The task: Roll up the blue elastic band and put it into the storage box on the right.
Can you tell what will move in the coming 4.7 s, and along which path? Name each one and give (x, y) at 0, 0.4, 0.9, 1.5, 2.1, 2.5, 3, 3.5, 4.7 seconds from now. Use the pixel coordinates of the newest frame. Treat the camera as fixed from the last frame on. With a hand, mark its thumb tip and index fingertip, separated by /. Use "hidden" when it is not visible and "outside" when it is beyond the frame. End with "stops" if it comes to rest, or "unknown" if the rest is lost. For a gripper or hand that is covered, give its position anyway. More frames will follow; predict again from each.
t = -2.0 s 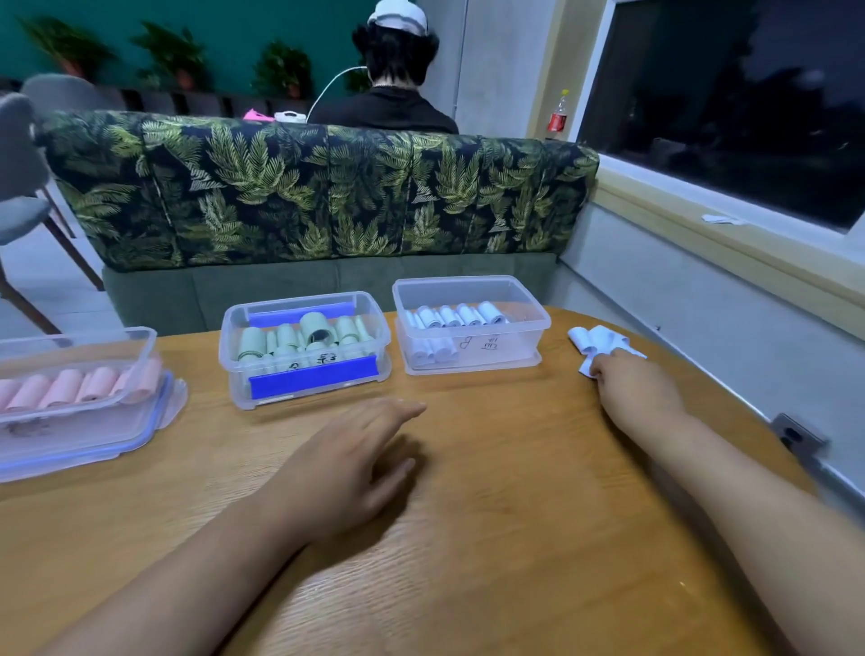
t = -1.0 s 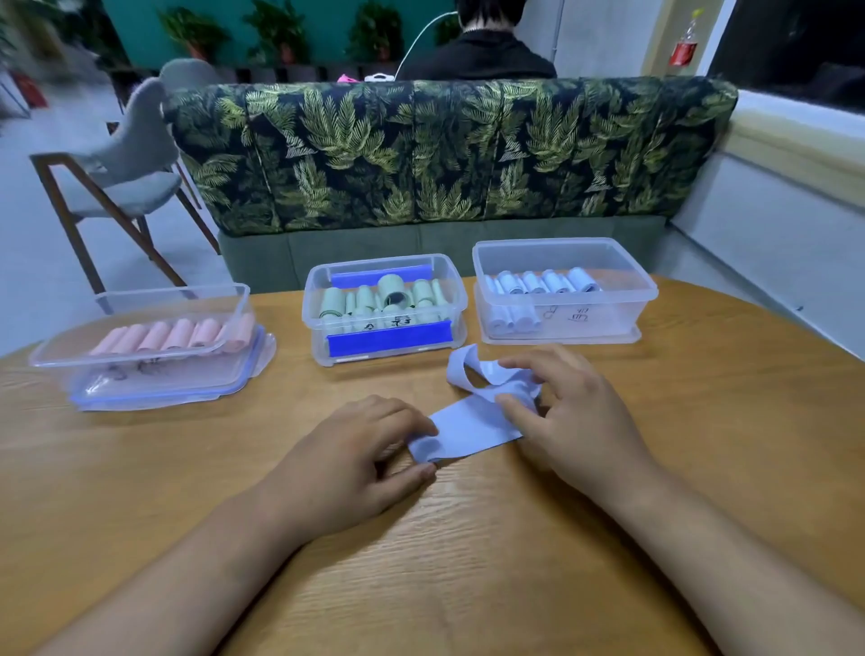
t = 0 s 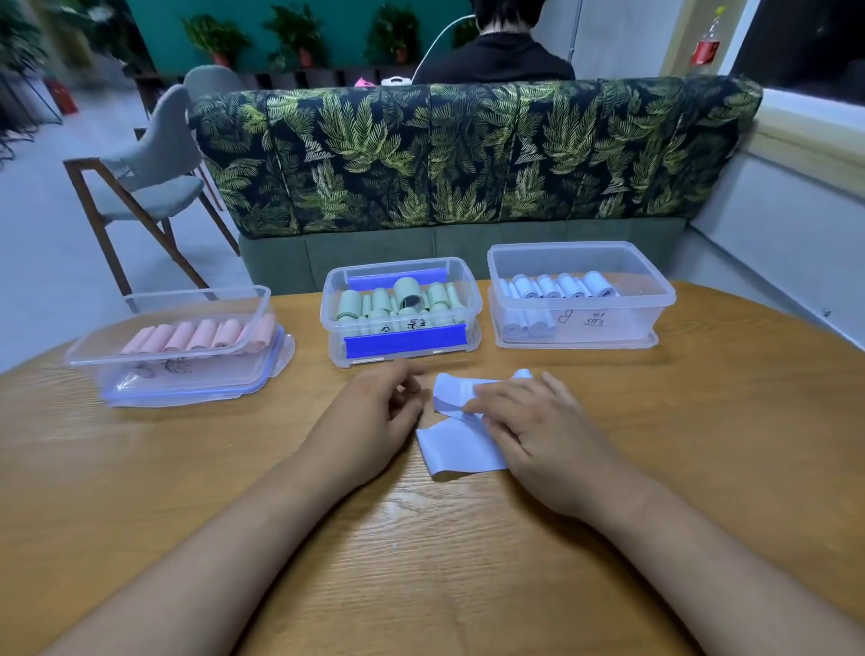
light blue elastic band: (464, 430) (484, 419) (464, 238) (493, 612) (477, 597) (476, 506) (476, 514) (485, 561) (492, 594)
left hand: (417, 399)/(430, 376) (466, 338)/(468, 342) (461, 60)/(477, 57) (516, 649)/(531, 617) (426, 451)/(433, 438) (421, 389)/(427, 382) (426, 492)/(438, 465) (437, 640)/(460, 587) outside
right hand: (495, 415)/(465, 410) (511, 396)/(504, 380) (541, 366)/(534, 361) (533, 373)/(519, 365) (487, 443)/(462, 423) (486, 385)/(467, 355) (528, 479)/(495, 468) outside/(529, 635) outside

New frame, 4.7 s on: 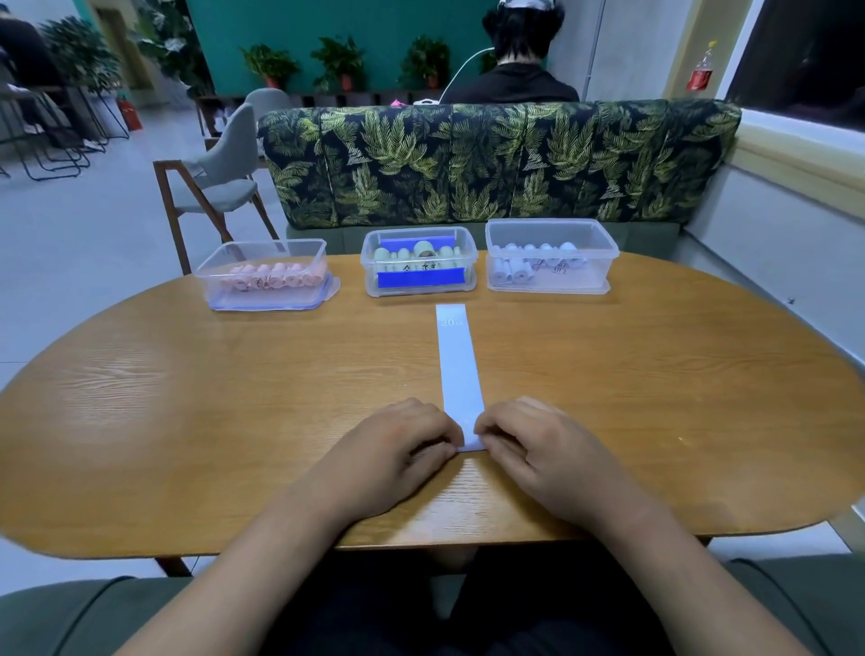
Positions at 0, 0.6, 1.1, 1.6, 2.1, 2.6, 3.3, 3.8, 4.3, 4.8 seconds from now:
right hand: (488, 438)/(483, 440) (483, 455)/(472, 444) (487, 443)/(476, 443) (486, 443)/(477, 440) (487, 436)/(479, 444) (486, 455)/(478, 451) (489, 451)/(479, 456) (489, 459)/(478, 461) (483, 449)/(472, 444) (495, 445)/(468, 439)

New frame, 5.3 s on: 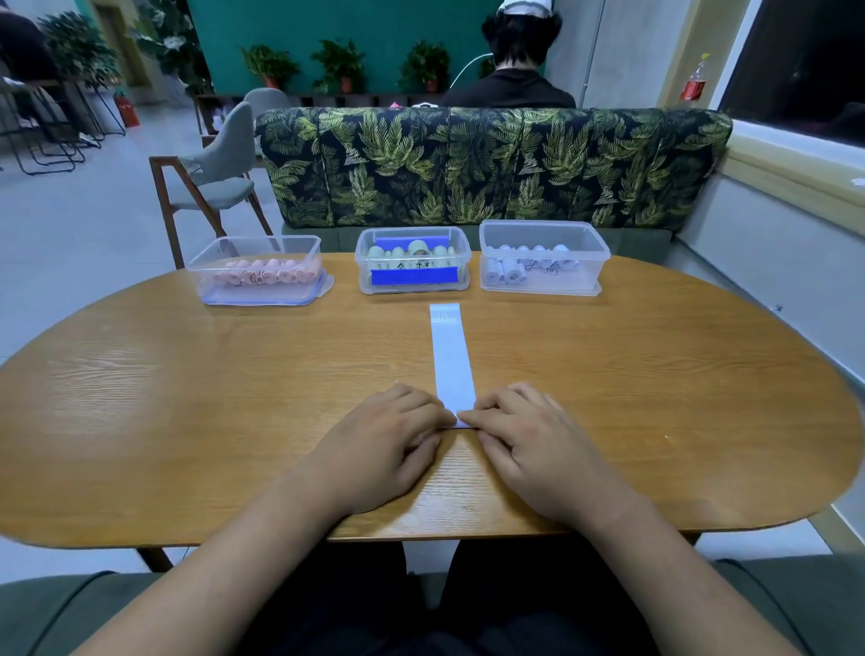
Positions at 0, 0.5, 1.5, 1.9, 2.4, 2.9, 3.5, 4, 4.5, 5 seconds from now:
light blue elastic band: (453, 368) (452, 361) (452, 358) (451, 355) (450, 343) (449, 335) (451, 330) (449, 329) stops
left hand: (436, 434)/(452, 422) (437, 431)/(450, 396) (445, 339)/(426, 363) (438, 351)/(420, 360) (441, 353)/(435, 340) (447, 374)/(443, 370) (450, 363)/(441, 367) (445, 353)/(448, 348) (445, 369)/(446, 360) (452, 364)/(445, 347)
right hand: (484, 430)/(458, 416) (506, 437)/(467, 415) (475, 409)/(465, 403) (468, 403)/(464, 398) (460, 375)/(461, 386) (462, 374)/(467, 373) (473, 380)/(471, 366) (469, 368)/(468, 361) (471, 348)/(467, 345) (475, 356)/(470, 352)

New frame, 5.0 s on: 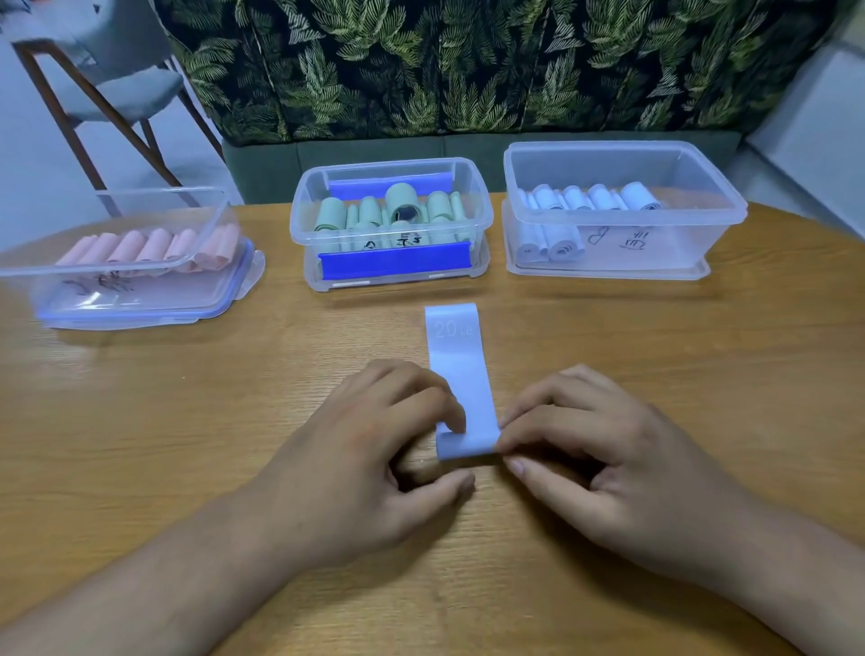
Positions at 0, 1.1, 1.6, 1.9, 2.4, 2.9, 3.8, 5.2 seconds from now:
light blue elastic band: (461, 385) (460, 371) (458, 365) (457, 356) (453, 352) (450, 344) (451, 322) (478, 346)
left hand: (472, 477)/(458, 434) (421, 343)/(420, 344) (443, 327)/(417, 332) (440, 333)/(422, 328) (437, 333)/(421, 326) (416, 318)/(426, 312) (444, 341)/(437, 312) (506, 384)/(493, 290)
right hand: (518, 459)/(507, 453) (515, 451)/(481, 415) (506, 428)/(481, 404) (501, 414)/(481, 377) (480, 388)/(475, 375) (480, 367)/(464, 345) (495, 356)/(475, 312) (492, 347)/(451, 340)

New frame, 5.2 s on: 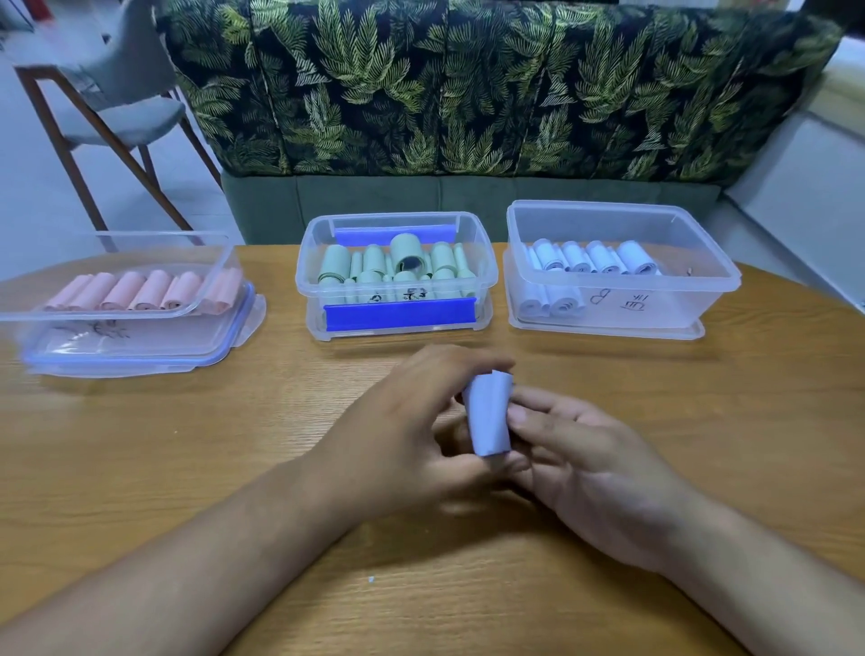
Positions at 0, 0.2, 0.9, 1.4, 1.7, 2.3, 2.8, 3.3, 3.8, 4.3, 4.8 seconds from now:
light blue elastic band: (488, 414) (489, 412) (504, 416) (507, 416) (497, 405) (502, 399) (505, 399) (634, 220) hidden hidden hidden
left hand: (516, 455)/(503, 356) (516, 452)/(500, 357) (520, 466)/(492, 379) (511, 445)/(498, 370) (506, 441)/(486, 370) (495, 420)/(485, 368) (500, 429)/(498, 364) (472, 399)/(455, 313) (474, 403)/(466, 325) (471, 405)/(465, 329) (470, 395)/(473, 332)
right hand: (503, 418)/(460, 405) (500, 410)/(459, 396) (486, 419)/(465, 413) (491, 421)/(471, 416) (506, 407)/(493, 393) (499, 413)/(497, 393) (495, 401)/(507, 389) (632, 232)/(651, 215) (604, 281)/(611, 282) (598, 280)/(632, 274) (655, 243)/(652, 257)

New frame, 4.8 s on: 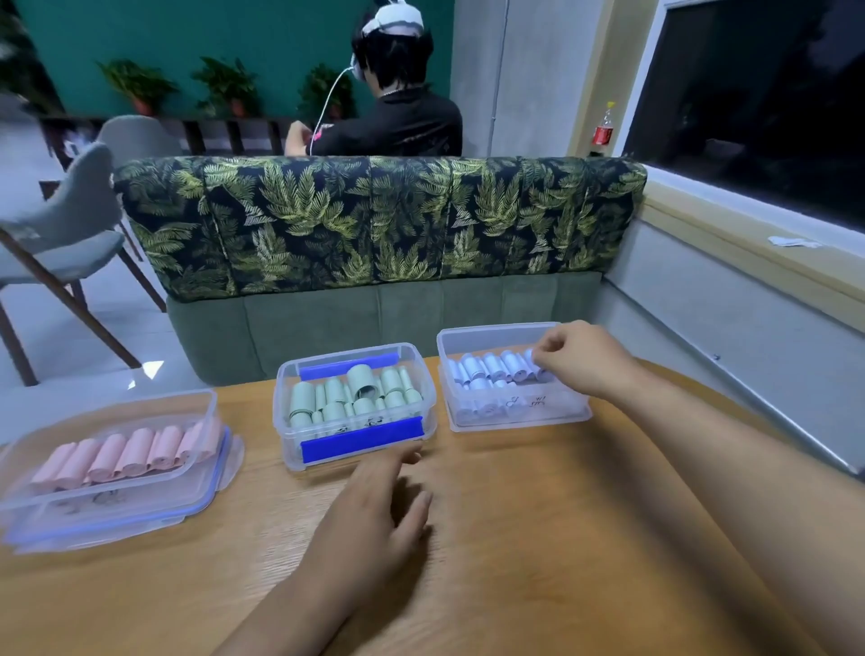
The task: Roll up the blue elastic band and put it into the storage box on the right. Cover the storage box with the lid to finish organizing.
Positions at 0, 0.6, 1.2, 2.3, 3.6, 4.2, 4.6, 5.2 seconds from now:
clear storage box of blue rolls: (514, 376) (521, 368) (563, 489) (570, 509) (577, 526) (589, 483) (603, 437) (608, 424)
translucent plastic lid: (520, 421) (520, 421) (520, 421) (564, 369) (589, 506) (596, 463) (610, 414) (607, 406)
left hand: (427, 497)/(423, 446) (506, 349)/(463, 331) (486, 497)/(479, 481) (467, 362)/(484, 376) (494, 526)/(483, 468) (535, 484)/(495, 429) (501, 437)/(483, 398) (294, 401)/(284, 385)
right hand: (542, 356)/(542, 365) (601, 363)/(581, 361) (670, 456)/(639, 431) (652, 405)/(627, 381) (651, 498)/(621, 463) (623, 470)/(611, 422) (611, 407)/(581, 398) (430, 383)/(423, 394)

